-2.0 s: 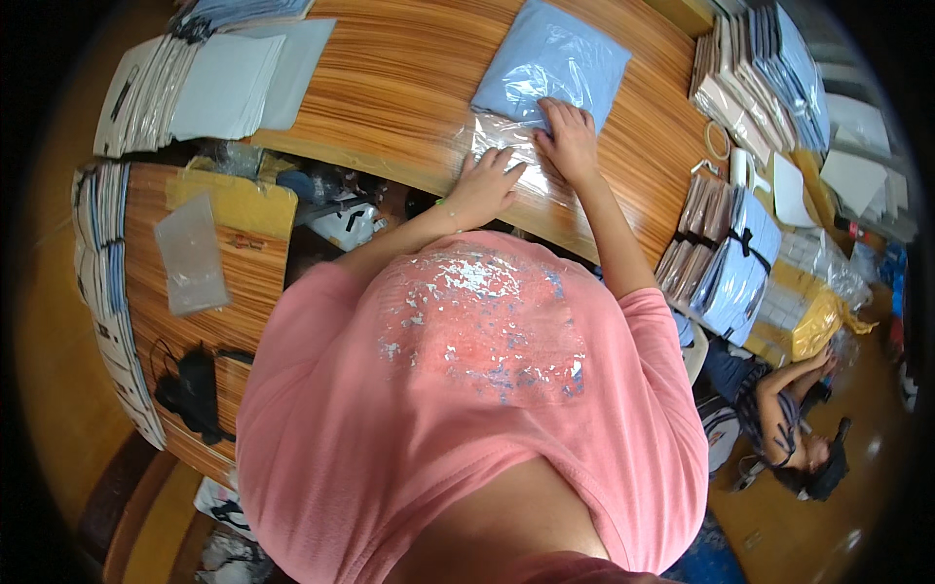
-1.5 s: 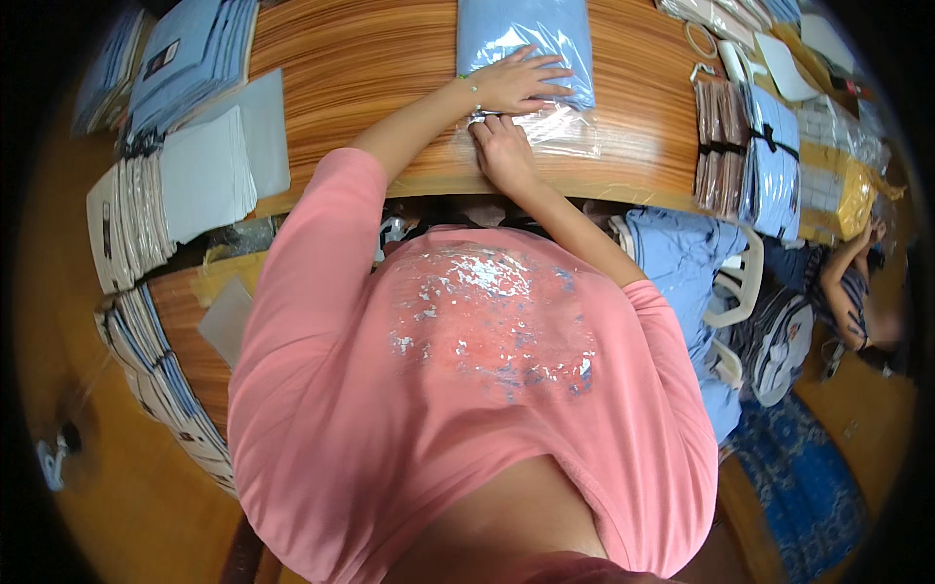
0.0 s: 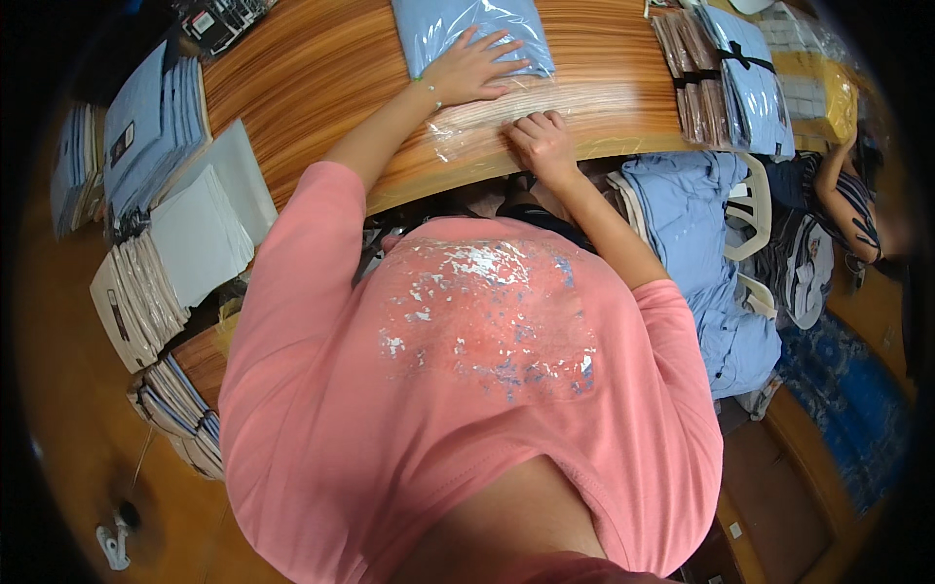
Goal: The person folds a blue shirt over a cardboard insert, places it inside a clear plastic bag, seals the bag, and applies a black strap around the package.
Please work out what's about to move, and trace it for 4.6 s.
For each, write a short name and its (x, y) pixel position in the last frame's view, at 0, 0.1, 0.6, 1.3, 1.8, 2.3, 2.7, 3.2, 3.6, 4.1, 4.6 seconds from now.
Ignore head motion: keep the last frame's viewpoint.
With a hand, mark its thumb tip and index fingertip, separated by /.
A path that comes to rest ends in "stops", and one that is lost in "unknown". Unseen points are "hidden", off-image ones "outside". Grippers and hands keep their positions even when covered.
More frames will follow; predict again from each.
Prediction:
right hand: (513, 138)/(509, 127) (514, 142)/(508, 130) (561, 130)/(552, 107) (564, 148)/(557, 137) (579, 99)/(568, 84) (562, 101)/(556, 93) (553, 65)/(555, 66) (540, 26)/(538, 33) (538, 29)/(537, 35) (536, 17)/(528, 22) (538, 14)/(531, 17)

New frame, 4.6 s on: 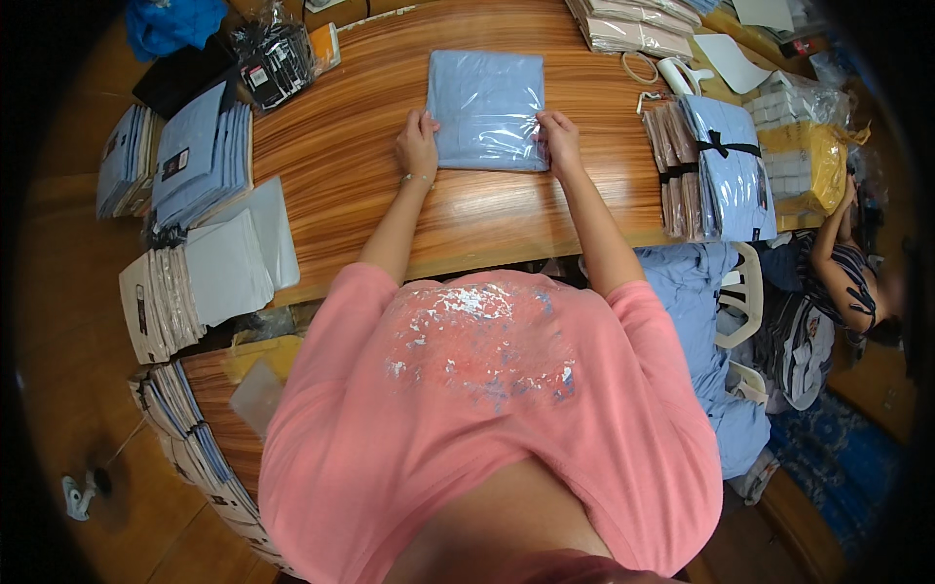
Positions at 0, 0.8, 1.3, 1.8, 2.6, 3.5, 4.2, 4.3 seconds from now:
blue shirt in clear plastic bag: (486, 111) (486, 110) (492, 111) (496, 97) (499, 118) (498, 121) (501, 180) (502, 190)
left hand: (428, 112)/(429, 118) (442, 112)/(432, 111) (441, 129)/(430, 107) (462, 147)/(458, 119) (494, 66)/(491, 53) (494, 72)/(492, 58) (496, 159)/(480, 120) (497, 178)/(480, 137)
right hand: (540, 115)/(534, 118) (533, 120)/(540, 119) (536, 139)/(549, 119) (541, 153)/(534, 141) (496, 66)/(503, 53) (495, 71)/(498, 61) (502, 153)/(512, 124) (503, 171)/(513, 139)

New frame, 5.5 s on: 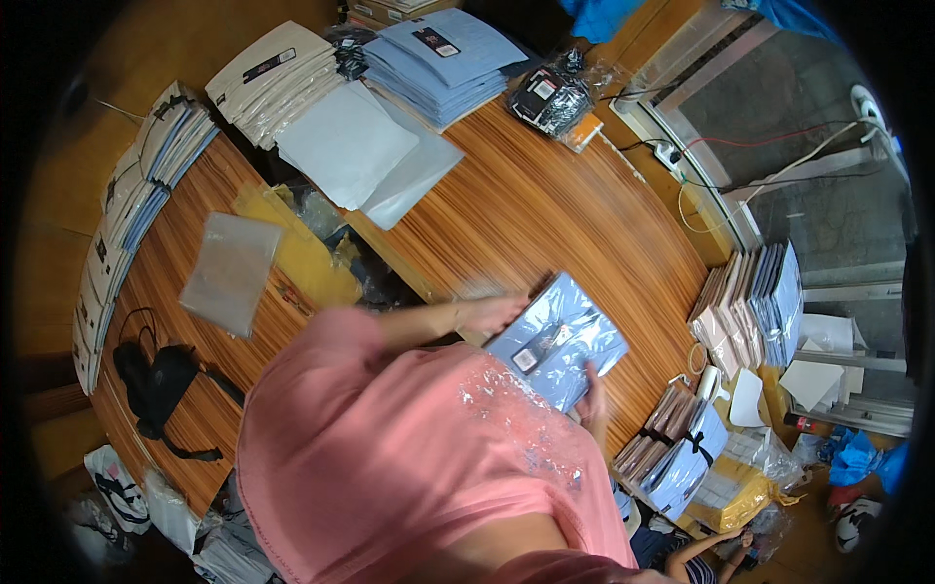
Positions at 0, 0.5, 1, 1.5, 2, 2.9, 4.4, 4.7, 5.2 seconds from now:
blue shirt in clear plastic bag: (558, 342) (545, 321) (514, 96) (479, 62) (480, 71) hidden hidden hidden hidden
loose blue button shirt: (564, 513) (564, 513) (564, 513) (564, 513) (564, 513) (564, 513) (608, 579) outside (582, 574)
left hand: (532, 293)/(542, 312) (443, 41)/(437, 48) outside (412, 27)/(420, 28) (432, 82)/(403, 47) (543, 486)/(552, 486) (648, 580)/(650, 583) outside (585, 556)/(590, 556)
right hand: (594, 360)/(582, 355) (594, 306)/(582, 312) (540, 113)/(529, 110) (422, 60)/(429, 67) (522, 349)/(516, 337) (487, 533)/(490, 532) (618, 583)/(615, 583) outside (565, 575)/(566, 577)

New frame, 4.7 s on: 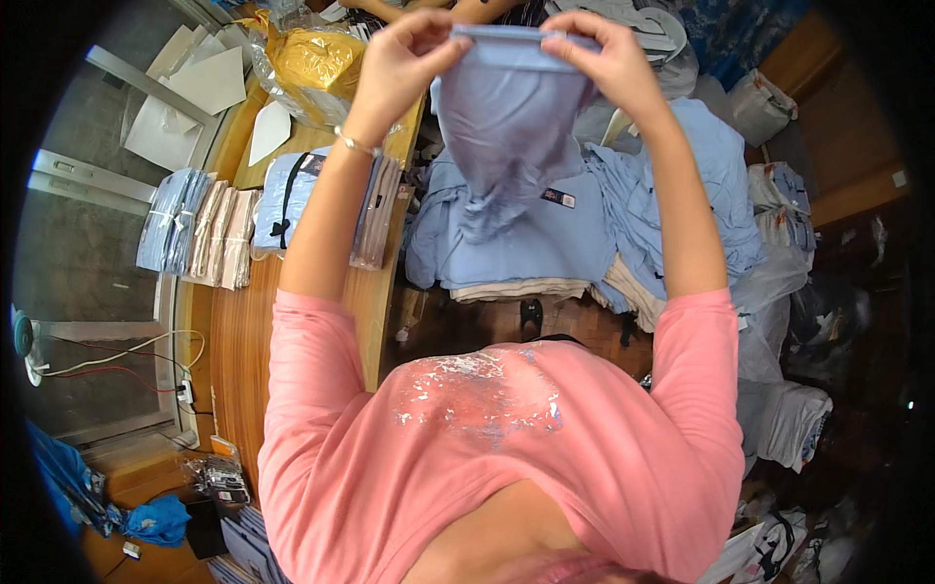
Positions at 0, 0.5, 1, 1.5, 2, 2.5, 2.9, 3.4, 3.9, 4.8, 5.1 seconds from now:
loose blue button shirt: (508, 168) (510, 225) (512, 229) (509, 224) (513, 230) (507, 169) (543, 198) (529, 230) (537, 229) (603, 112) (512, 257)
left hand: (464, 46)/(462, 33) (493, 221)/(491, 213) (498, 242)/(498, 234) (501, 245)/(499, 237) (528, 296)/(534, 289) (440, 233)/(393, 180) (420, 181)/(420, 168) (467, 281)/(468, 263) (489, 260)/(490, 241) outside (456, 322)/(452, 317)
right hand: (547, 45)/(548, 40) (541, 218)/(546, 210) (548, 240)/(552, 234) (550, 247)/(554, 241) (526, 245)/(520, 247) (633, 69)/(604, 68) (706, 117)/(700, 108) (643, 252)/(634, 234) (636, 254)/(641, 251) (781, 41)/(787, 34) (594, 306)/(593, 299)

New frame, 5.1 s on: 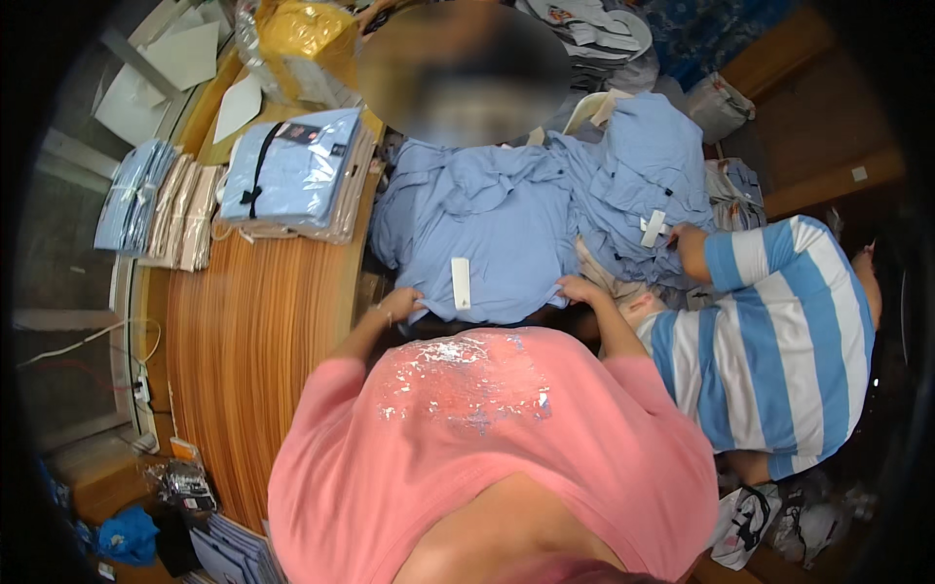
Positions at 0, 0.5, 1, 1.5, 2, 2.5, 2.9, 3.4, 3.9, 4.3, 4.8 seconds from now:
loose blue button shirt: (482, 234) (386, 273) (271, 442) (288, 386) (304, 383) (306, 383) (303, 383) (306, 381) (302, 381) (298, 384) (156, 336)
left hand: (426, 296)/(421, 292) (221, 360)/(206, 357) outside (271, 447)/(256, 443) (236, 386)/(233, 384) (242, 378)/(238, 379) (239, 379)/(237, 381) (237, 373)/(234, 378) (227, 396)/(218, 401) (226, 455)/(224, 461) (83, 418)/(82, 418)
right hand: (562, 283)/(561, 277) (589, 92)/(569, 72) (297, 61)/(291, 63) (274, 342)/(257, 333) (240, 359)/(237, 359) (243, 364)/(240, 363) (240, 364)/(237, 362) (242, 365)/(241, 361) (232, 335)/(226, 328) (243, 257)/(244, 250) unknown

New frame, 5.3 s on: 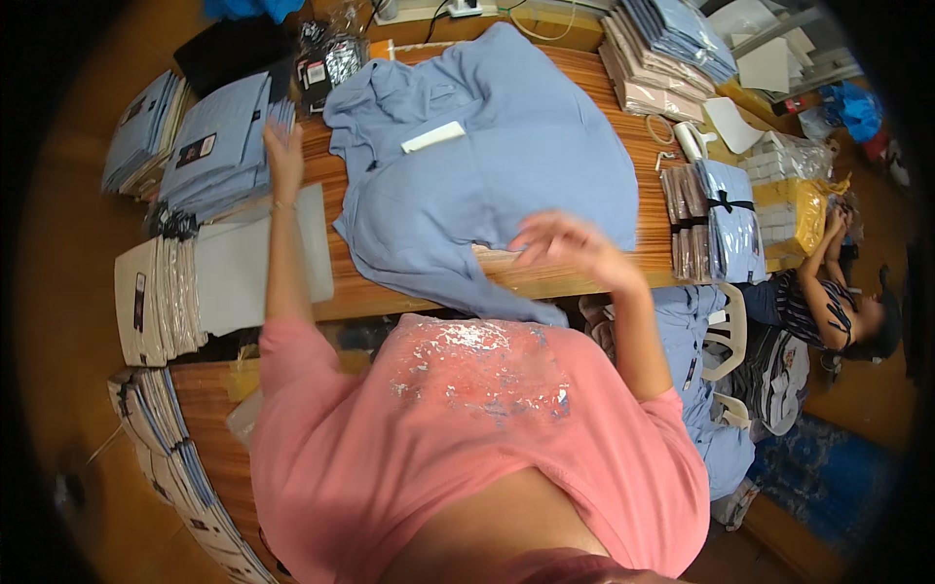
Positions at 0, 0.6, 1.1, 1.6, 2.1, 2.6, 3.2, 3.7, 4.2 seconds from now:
loose blue button shirt: (500, 169) (511, 195) (512, 211) (486, 194) (481, 169) (495, 194) (424, 223) stops
cardboard insert sheet: (237, 273) (237, 273) (237, 273) (237, 273) (237, 273) (237, 273) (241, 274) (241, 280) (394, 164)
left hand: (303, 127)/(280, 119) (429, 243)/(418, 217) (352, 217)/(321, 213) (370, 186)/(351, 171) (371, 224)/(369, 208) (362, 295)/(349, 298) (287, 295)/(273, 295) (286, 322)/(282, 317) (295, 193)/(275, 173)
right hand: (548, 244)/(526, 224) (605, 233)/(622, 198) (474, 183)/(470, 151) (577, 136)/(581, 118) (600, 191)/(614, 169) (631, 256)/(644, 233) (574, 220)/(572, 201) (383, 281)/(365, 278) (457, 155)/(451, 145)

